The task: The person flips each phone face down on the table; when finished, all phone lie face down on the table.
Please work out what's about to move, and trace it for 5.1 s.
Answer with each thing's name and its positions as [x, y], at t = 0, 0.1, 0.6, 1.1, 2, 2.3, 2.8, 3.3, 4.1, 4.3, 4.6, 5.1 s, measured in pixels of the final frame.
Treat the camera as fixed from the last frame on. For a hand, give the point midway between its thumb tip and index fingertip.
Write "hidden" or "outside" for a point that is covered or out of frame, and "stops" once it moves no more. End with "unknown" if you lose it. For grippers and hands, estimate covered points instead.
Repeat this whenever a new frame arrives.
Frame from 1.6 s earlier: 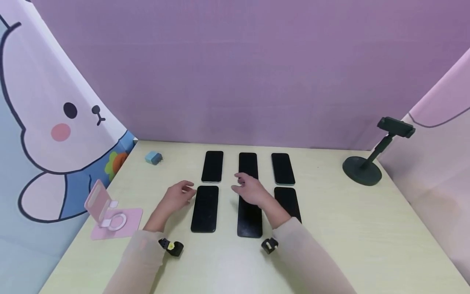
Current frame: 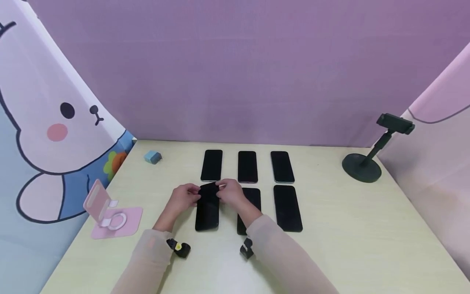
left hand: [198, 194] [200, 194] [210, 189] [209, 184] [202, 186] [198, 191] [197, 193] [197, 194] [236, 193] [239, 195] stops
right hand: [215, 190] [214, 188] [214, 183] [212, 182] [210, 190] [213, 193] [213, 193] [214, 193] [257, 192] [257, 196] stops

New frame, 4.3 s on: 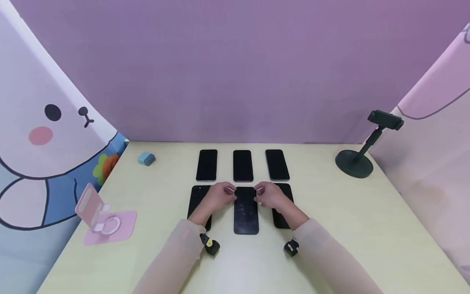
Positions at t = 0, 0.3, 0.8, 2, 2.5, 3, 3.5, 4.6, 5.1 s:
left hand: [235, 195] [236, 195] [236, 195] [245, 193] [246, 187] [245, 187] [243, 185] [232, 189] [234, 191]
right hand: [253, 195] [252, 196] [252, 196] [251, 183] [251, 182] [249, 183] [246, 184] [246, 194] [248, 195]

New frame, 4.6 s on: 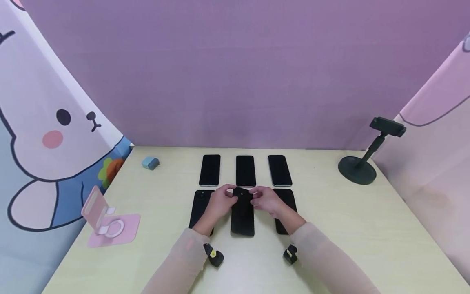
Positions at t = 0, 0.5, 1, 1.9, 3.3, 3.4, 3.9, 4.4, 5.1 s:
left hand: [235, 193] [237, 195] [237, 197] [253, 191] [274, 196] [274, 196] [276, 197] [275, 197] [278, 195]
right hand: [249, 199] [251, 200] [251, 200] [269, 193] [291, 197] [291, 197] [292, 196] [292, 193] [291, 187]

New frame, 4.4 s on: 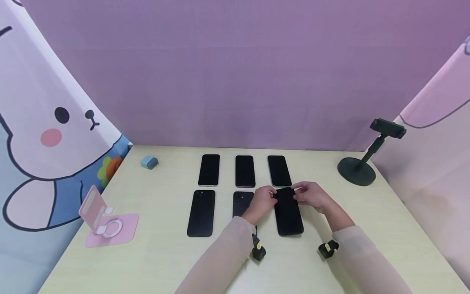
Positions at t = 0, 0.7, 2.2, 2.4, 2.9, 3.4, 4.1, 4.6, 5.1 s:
black smartphone: [289, 212] [286, 210] [285, 210] [283, 211] [279, 213] [279, 214] [282, 215] stops
left hand: [274, 198] [278, 195] [283, 187] [282, 186] [274, 192] [272, 194] [273, 196] [273, 198] [274, 189]

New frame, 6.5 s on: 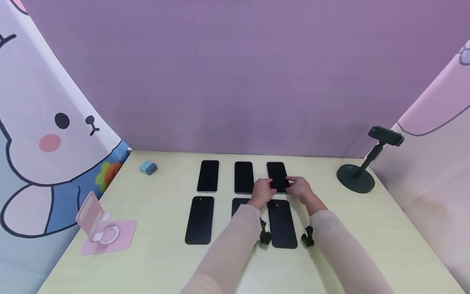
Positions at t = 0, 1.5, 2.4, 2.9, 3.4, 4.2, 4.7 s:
left hand: [273, 185] [280, 180] [281, 176] [279, 174] [274, 181] [270, 184] [269, 185]
right hand: [285, 184] [284, 175] [284, 175] [280, 180] [280, 184] stops

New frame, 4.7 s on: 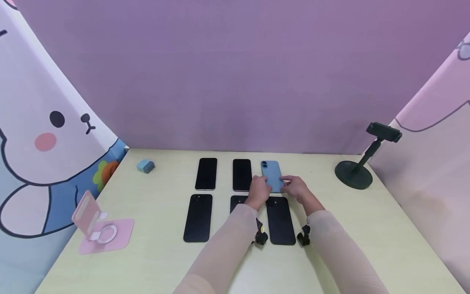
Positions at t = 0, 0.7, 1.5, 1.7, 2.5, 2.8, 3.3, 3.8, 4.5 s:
left hand: [267, 182] [250, 176] [233, 182] [233, 182] [234, 183] [235, 183] [240, 179] [244, 173] [243, 170]
right hand: [280, 184] [266, 176] [248, 183] [248, 183] [248, 182] [247, 179] [249, 174] [248, 171] [245, 173]

